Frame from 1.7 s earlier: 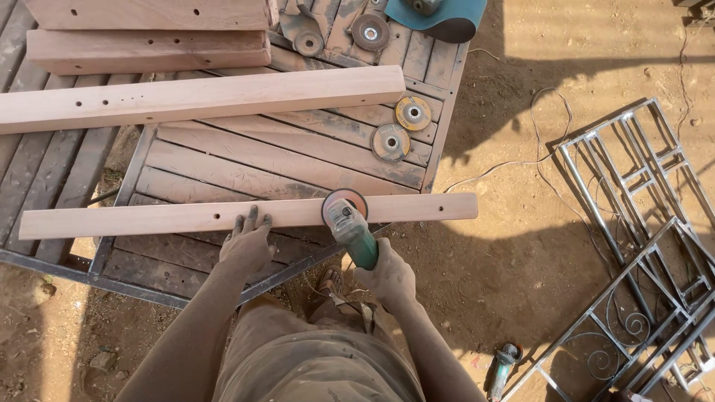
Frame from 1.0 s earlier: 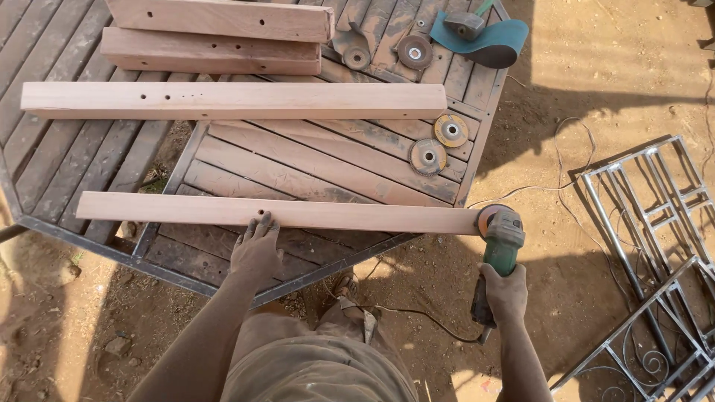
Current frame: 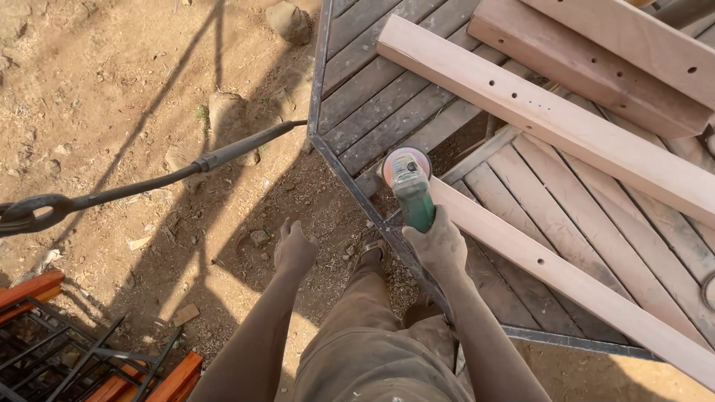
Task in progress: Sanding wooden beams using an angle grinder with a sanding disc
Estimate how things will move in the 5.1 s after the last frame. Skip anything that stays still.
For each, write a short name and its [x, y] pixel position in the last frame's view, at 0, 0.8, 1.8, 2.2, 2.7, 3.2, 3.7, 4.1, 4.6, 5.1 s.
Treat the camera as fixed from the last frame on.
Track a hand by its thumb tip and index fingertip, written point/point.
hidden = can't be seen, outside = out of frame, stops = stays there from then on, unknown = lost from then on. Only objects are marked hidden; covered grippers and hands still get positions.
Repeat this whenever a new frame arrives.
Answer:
green angle grinder with sanding disc: [414, 201] outside outside [513, 290] [497, 289] [441, 256] [450, 268] [423, 246] [436, 261] [611, 389]
long narrow wooden beam with drilled holes: [570, 279] [575, 283] [574, 295] [589, 296] [578, 291] [562, 287] [567, 289] [567, 289] [567, 289] [558, 287]
left hand: [314, 241]/[300, 226] [499, 233]/[501, 201] [500, 255]/[495, 222] [378, 174]/[368, 171] [349, 165]/[366, 185] [354, 168]/[379, 191] [342, 170]/[376, 192] [313, 179]/[344, 192] [318, 180]/[344, 194] [457, 233]/[450, 225]
right hand: [405, 229]/[432, 212] outside outside [489, 308]/[519, 306] [473, 309]/[500, 308] [421, 279]/[451, 274] [428, 290]/[459, 286] [407, 274]/[435, 265] [426, 291]/[451, 274] [582, 388]/outside

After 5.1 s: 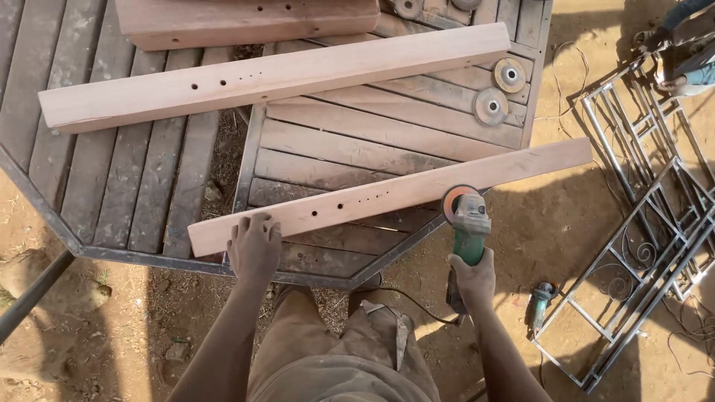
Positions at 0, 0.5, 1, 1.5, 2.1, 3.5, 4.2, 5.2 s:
green angle grinder with sanding disc: [468, 240] [409, 238] [597, 205] [544, 192] [542, 180] [650, 191] [642, 179] [655, 173]
long narrow wooden beam with drilled holes: [391, 195] [392, 195] [415, 190] [430, 183] [422, 185] [433, 187] stops
left hand: [277, 224]/[270, 221] [321, 245]/[321, 217] [440, 223]/[440, 190] [447, 216]/[442, 181] [448, 216]/[440, 180] [453, 216]/[442, 183] [451, 215]/[441, 182] [441, 215]/[441, 179]
right hand: [450, 257]/[474, 252] [406, 269]/[427, 249] [583, 214]/[599, 214] [548, 218]/[558, 207] [546, 206]/[559, 193] [635, 198]/[653, 203] [629, 187]/[646, 188] [641, 177]/[650, 183]

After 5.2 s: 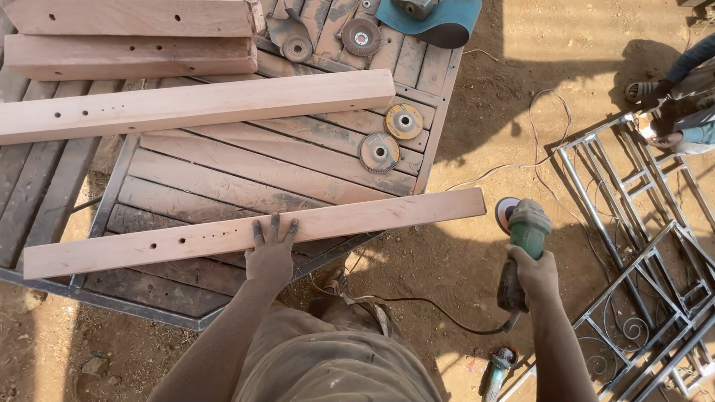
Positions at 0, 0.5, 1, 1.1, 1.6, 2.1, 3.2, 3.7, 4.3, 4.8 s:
green angle grinder with sanding disc: [525, 243] [481, 307] [440, 263] [434, 251] [285, 229] [143, 241] [135, 260] [153, 261] [280, 234] [275, 242]
long narrow wooden beam with drilled holes: [259, 231] [262, 219] [264, 203] [266, 204] [236, 203] [207, 201] [295, 197] [295, 197] [286, 198] [175, 221]
left hand: [291, 262]/[295, 223] [295, 228]/[299, 196] [214, 239]/[205, 206] [196, 259]/[175, 226] [130, 317]/[116, 308] [29, 258]/[9, 242] [26, 297]/[43, 280] [31, 284]/[45, 273] [178, 235]/[177, 207] [34, 263]/[42, 230]
right hand: [504, 245]/[525, 254] [472, 308]/[477, 316] [423, 275]/[444, 273] [417, 263]/[437, 262] [265, 248]/[303, 234] [131, 274]/[165, 249] [120, 295]/[156, 267] [148, 295]/[177, 263] [259, 261]/[293, 246] [255, 268]/[288, 254]

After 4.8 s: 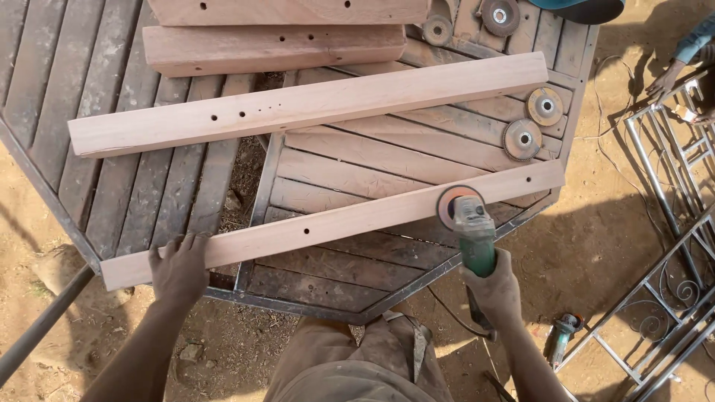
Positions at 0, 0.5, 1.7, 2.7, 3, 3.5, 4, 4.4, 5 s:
green angle grinder with sanding disc: [476, 243] [413, 243] [606, 330] outside [524, 374] [540, 342] [541, 354] [527, 368] [484, 355]
long narrow wooden beam with drilled holes: [341, 222] [292, 226] [355, 229] [366, 275] [431, 291] [419, 286] [402, 279] [412, 280] [463, 292]
left hand: [204, 270]/[205, 237] [162, 267]/[164, 236] [438, 220]/[438, 190] [478, 257]/[465, 258] [476, 256]/[468, 267] [480, 252]/[470, 267] [480, 253]/[467, 268] [476, 253]/[465, 266] [491, 262]/[470, 270]
right hand: [463, 270]/[489, 254] [407, 274]/[429, 257] [605, 337]/[584, 335] outside [519, 393]/[518, 382] [540, 366]/[548, 357] [547, 380]/[536, 345] [531, 392]/[526, 360] [486, 364]/[473, 348]

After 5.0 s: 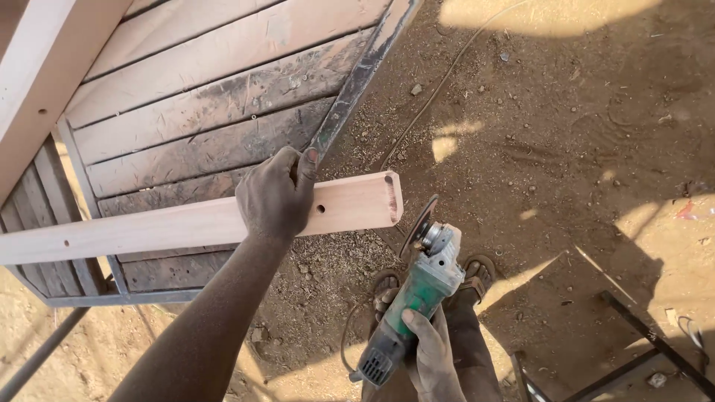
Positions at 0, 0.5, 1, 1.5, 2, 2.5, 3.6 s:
green angle grinder with sanding disc: [416, 296] [382, 274] [372, 287] [372, 280] [375, 282] [411, 298] [513, 291]
long narrow wooden beam with drilled holes: [140, 232] [162, 245] [161, 252] [161, 254] [164, 255] [151, 248] [177, 263]
left hand: [310, 151]/[297, 178] [297, 146]/[294, 180] [300, 141]/[294, 179] [297, 140]/[290, 181] [298, 142]/[291, 182] [307, 139]/[294, 179] [380, 217]/[329, 168]
right hand: [407, 311]/[403, 287] [371, 282]/[370, 265] [356, 299]/[362, 275] [355, 294]/[364, 267] [361, 293]/[365, 270] [405, 302]/[402, 289] [508, 304]/[509, 287]

